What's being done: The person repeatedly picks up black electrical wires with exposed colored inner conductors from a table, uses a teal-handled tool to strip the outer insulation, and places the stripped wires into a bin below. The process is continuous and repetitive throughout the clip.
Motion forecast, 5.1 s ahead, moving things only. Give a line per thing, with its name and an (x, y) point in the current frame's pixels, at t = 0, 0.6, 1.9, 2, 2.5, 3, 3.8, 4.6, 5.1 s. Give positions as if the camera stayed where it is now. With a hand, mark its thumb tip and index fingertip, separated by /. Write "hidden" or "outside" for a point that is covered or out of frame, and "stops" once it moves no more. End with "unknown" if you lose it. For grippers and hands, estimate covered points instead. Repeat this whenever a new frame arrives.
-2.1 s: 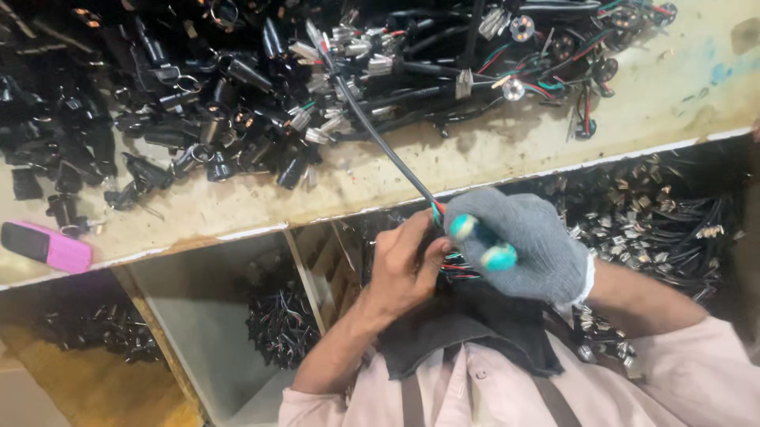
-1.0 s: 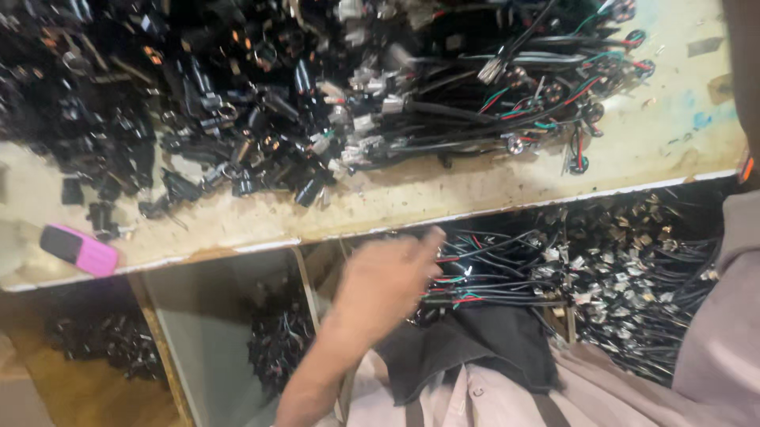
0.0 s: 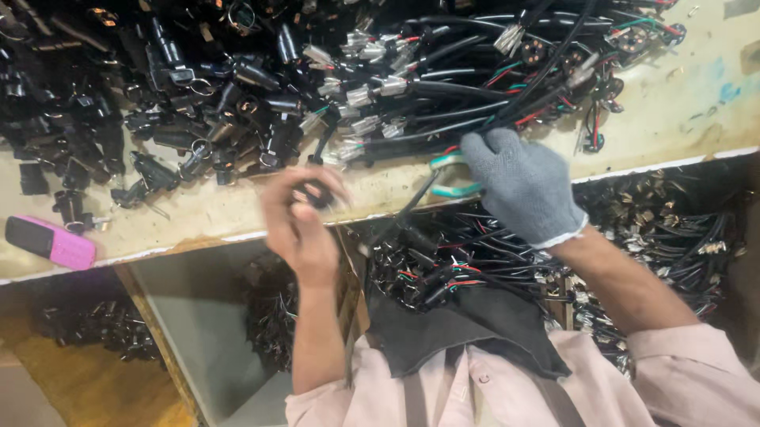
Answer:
teal-handled pliers: (457, 176) (508, 184) (457, 212) (470, 188) (596, 215) (520, 154) (499, 184) (471, 121) (489, 194)
black cable with colored wires: (410, 204) (399, 170) (386, 158) (380, 146) (381, 167) (547, 294) hidden hidden hidden
black ignition lock barrel: (313, 193) (408, 201) (410, 231) (419, 233) (434, 245) hidden hidden hidden hidden
black ignition lock barrel: hidden hidden hidden hidden hidden hidden (263, 179) (380, 233) (429, 236)
left hand: (305, 214)/(308, 182) (423, 206)/(408, 173) (414, 238)/(422, 215) (423, 235)/(434, 218) (449, 250)/(448, 227) (432, 279)/(447, 240) (277, 196)/(252, 171) (373, 248)/(386, 231) (425, 251)/(431, 228)
right hand: (487, 171)/(477, 142) (503, 183)/(491, 150) (480, 197)/(467, 175) (478, 199)/(458, 168) (495, 235)/(496, 202) (522, 157)/(526, 142) (520, 179)/(510, 151) (478, 72)/(456, 36) (526, 196)/(523, 176)

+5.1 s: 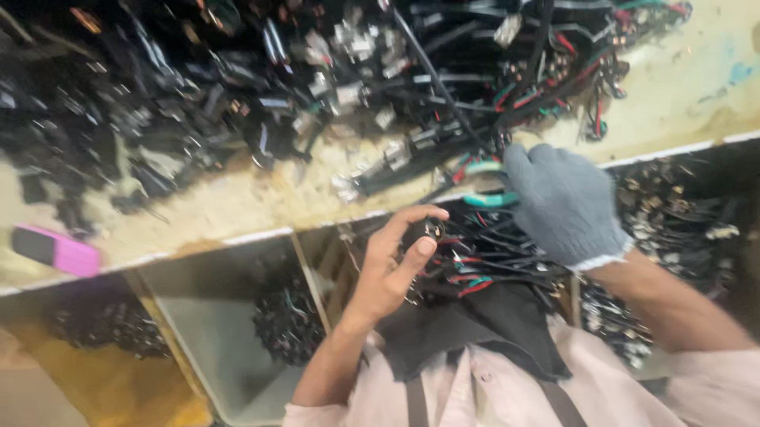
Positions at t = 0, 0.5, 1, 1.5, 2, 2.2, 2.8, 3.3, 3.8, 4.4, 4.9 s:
teal-handled pliers: (490, 185) (549, 160) (656, 236) (436, 223) (480, 183) (511, 159) (527, 233) (685, 229) (447, 170) (495, 193) (585, 168)
black cable with colored wires: (437, 81) (492, 72) (388, 167) (518, 282) hidden hidden hidden hidden hidden hidden hidden
black cable with colored wires: hidden hidden hidden (379, 211) (386, 196) (416, 169) (383, 164) (390, 191) (516, 284) hidden hidden
black ignition lock barrel: (430, 231) (434, 242) (442, 263) (451, 271) hidden hidden hidden hidden hidden hidden hidden
black ignition lock barrel: hidden hidden hidden hidden (256, 136) (238, 190) (442, 239) (449, 261) hidden hidden hidden
black ignition lock barrel: hidden hidden hidden hidden hidden hidden hidden hidden hidden (289, 174) (427, 241)
left hand: (426, 247)/(432, 223) (440, 241)/(453, 221) (449, 261)/(449, 236) (460, 304)/(471, 263) (282, 132)/(252, 125) (273, 198)/(246, 162) (458, 246)/(456, 214) (459, 271)/(464, 240) (422, 266)/(433, 219) (306, 183)/(270, 154) (426, 243)/(420, 213)
right hand: (528, 186)/(525, 166) (506, 186)/(501, 181) (511, 250)/(504, 234) (453, 206)/(438, 181) (497, 179)/(497, 161) (498, 171)/(499, 138) (486, 231)/(485, 224) (553, 241)/(563, 231) (452, 181)/(455, 154) (510, 187)/(516, 175) (513, 195)/(518, 184)

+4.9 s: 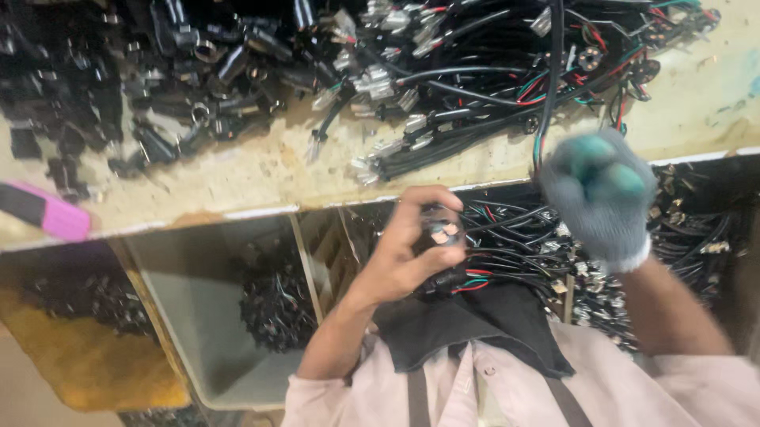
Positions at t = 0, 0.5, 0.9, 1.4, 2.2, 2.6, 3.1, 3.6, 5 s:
teal-handled pliers: (603, 168) (616, 227) (521, 300) (679, 146) (491, 196) (497, 183) (544, 234) (530, 137) (526, 229)
black cable with colored wires: (556, 65) (466, 103) (468, 115) (487, 106) hidden hidden hidden hidden hidden
black cable with colored wires: hidden hidden hidden hidden (419, 130) (422, 127) (390, 151) (535, 278) hidden
black ignition lock barrel: (439, 230) (454, 235) (459, 249) hidden hidden hidden hidden hidden hidden
black ignition lock barrel: hidden hidden hidden hidden (218, 110) (440, 209) (450, 220) hidden hidden
left hand: (438, 231)/(434, 201) (473, 246)/(469, 216) (469, 250)/(478, 234) (511, 288)/(529, 242) (197, 118)/(225, 105) (451, 225)/(454, 194) (463, 226)/(468, 206) (458, 261)/(475, 209) (473, 229)/(476, 198)
right hand: (527, 191)/(533, 180) (495, 231)/(498, 229) (497, 288)/(487, 247) (551, 162)/(557, 137) (518, 177)/(516, 159) (508, 178)/(500, 148) (508, 213)/(502, 208) (532, 128)/(533, 108) (490, 234)/(487, 215)

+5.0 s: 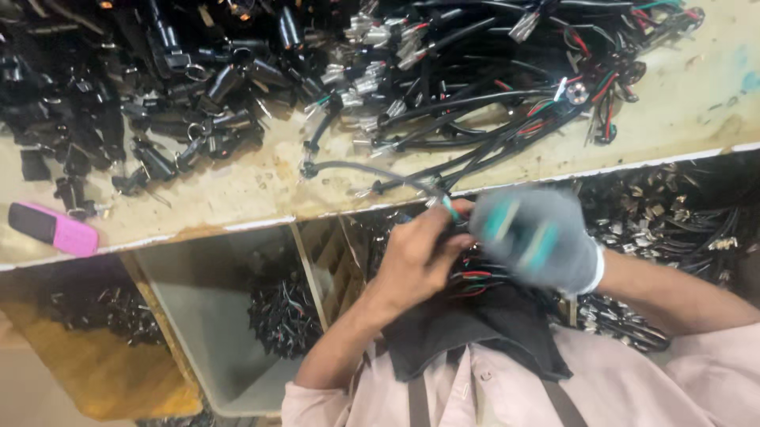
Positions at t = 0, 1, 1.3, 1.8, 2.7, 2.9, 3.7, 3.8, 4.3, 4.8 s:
teal-handled pliers: (520, 232) (551, 169) (516, 190) (500, 190) (619, 151) (569, 119) (511, 193) (500, 188) (488, 314) (630, 213)
black cable with colored wires: hidden (442, 171) (436, 166) (430, 160) (401, 167) (408, 173) (513, 299) (513, 299) hidden hidden
black cable with colored wires: hidden hidden hidden hidden hidden hidden (435, 149) (431, 144) (395, 155) (399, 171)
black ignition lock barrel: hidden hidden hidden (411, 211) (447, 252) (450, 261) (440, 287) (440, 287) hidden hidden
black ignition lock barrel: hidden hidden hidden hidden hidden hidden (268, 132) (300, 163) (452, 235) (455, 251)
left hand: (466, 233)/(468, 203) (351, 170)/(358, 144) (286, 91)/(317, 81) (408, 233)/(419, 193) (471, 264)/(464, 225) (472, 276)/(439, 203) (293, 131)/(263, 108) (291, 156)/(310, 149) (456, 237)/(476, 213) (453, 222)/(469, 226)
right hand: (484, 238)/(480, 220) (524, 146)/(527, 116) (523, 191)/(513, 160) (526, 179)/(524, 166) (483, 211)/(486, 198) (457, 180)/(461, 164) (522, 191)/(522, 167) (524, 183)/(522, 159) (496, 275)/(489, 263) (483, 243)/(487, 216)

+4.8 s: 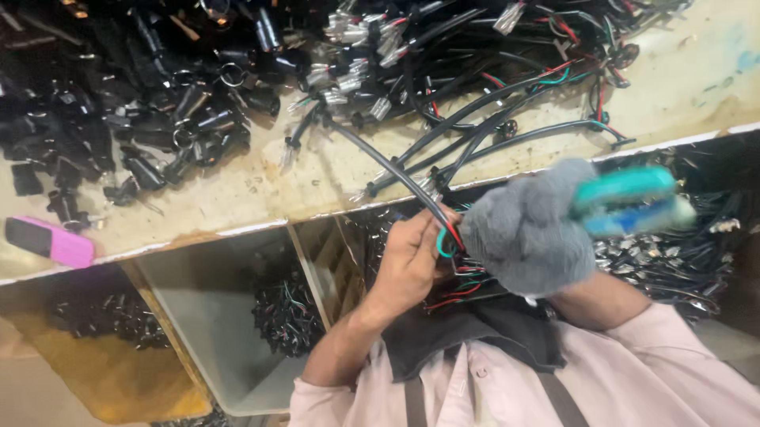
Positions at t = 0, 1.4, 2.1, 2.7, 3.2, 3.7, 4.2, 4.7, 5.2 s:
teal-handled pliers: (623, 202) (555, 168) (493, 186) (606, 228) (510, 145) (445, 151) (491, 179) (519, 129) (624, 143)
black cable with colored wires: hidden hidden (420, 184) (407, 207) (584, 281) hidden hidden hidden hidden
black cable with colored wires: hidden hidden hidden hidden hidden (393, 105) (401, 133) (419, 124) (436, 120)
black ignition lock barrel: hidden (385, 211) (441, 220) (445, 230) hidden hidden hidden hidden hidden
black ignition lock barrel: hidden hidden hidden hidden hidden hidden hidden (273, 81) (247, 101)
left hand: (446, 218)/(462, 221) (395, 214)/(392, 190) (444, 228)/(458, 204) (461, 235)/(459, 211) (447, 275)/(461, 229) (255, 88)/(242, 42) (268, 99)/(257, 71) (289, 101)/(272, 62) (308, 104)/(285, 72)
right hand: (477, 237)/(480, 210) (561, 165)/(571, 135) (513, 182)/(503, 161) (503, 231)/(504, 216) (524, 143)/(509, 121) (460, 158)/(457, 122) (506, 179)/(504, 161) (500, 144)/(500, 127) (534, 161)/(541, 172)

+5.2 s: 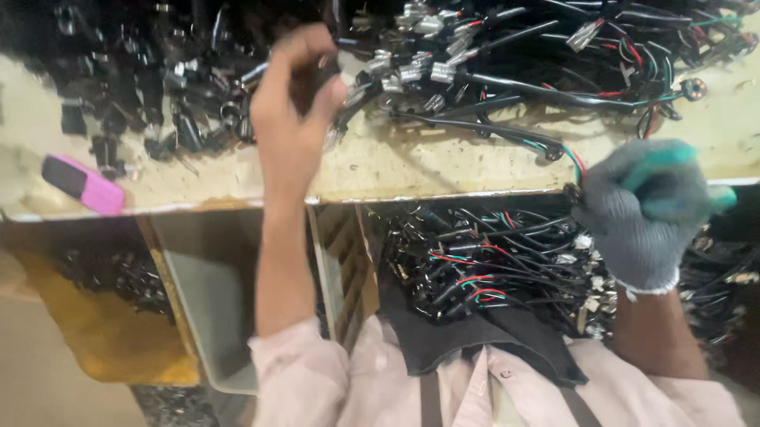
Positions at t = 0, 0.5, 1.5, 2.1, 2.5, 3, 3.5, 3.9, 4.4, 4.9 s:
teal-handled pliers: (674, 178) (550, 207) (530, 203) (608, 211) (618, 214) (563, 63) (516, 167) (470, 141) (495, 145) (594, 171)
black cable with colored wires: (487, 128) (428, 147) hidden hidden hidden hidden hidden hidden hidden hidden
black cable with colored wires: hidden (511, 136) (507, 138) (494, 154) (472, 154) (526, 207) (554, 305) hidden hidden hidden
black cable with colored wires: hidden hidden hidden hidden hidden hidden hidden hidden (498, 108) (495, 129)
black ignition lock barrel: (316, 78) (478, 237) hidden hidden hidden hidden hidden hidden hidden hidden
black ignition lock barrel: hidden hidden hidden (459, 221) (476, 232) (527, 311) hidden hidden hidden hidden
black ignition lock barrel: hidden hidden hidden hidden hidden hidden hidden (330, 102) (458, 210) (474, 199)
left hand: (372, 91)/(357, 57) (488, 251)/(488, 212) (341, 125)/(312, 101) (465, 238)/(468, 203) (492, 248)/(488, 210) (541, 338)/(550, 288) (390, 198)/(392, 190) (367, 103)/(329, 90) (465, 213)/(470, 193) (486, 205)/(484, 181)
right hand: (579, 182)/(584, 194) (508, 225)/(508, 225) (555, 183)/(547, 174) (552, 209)/(560, 200) (531, 209)/(536, 201) (548, 79)/(549, 66) (496, 155)/(505, 133) (482, 135)/(504, 118) (512, 138)/(517, 122) (527, 176)/(535, 174)

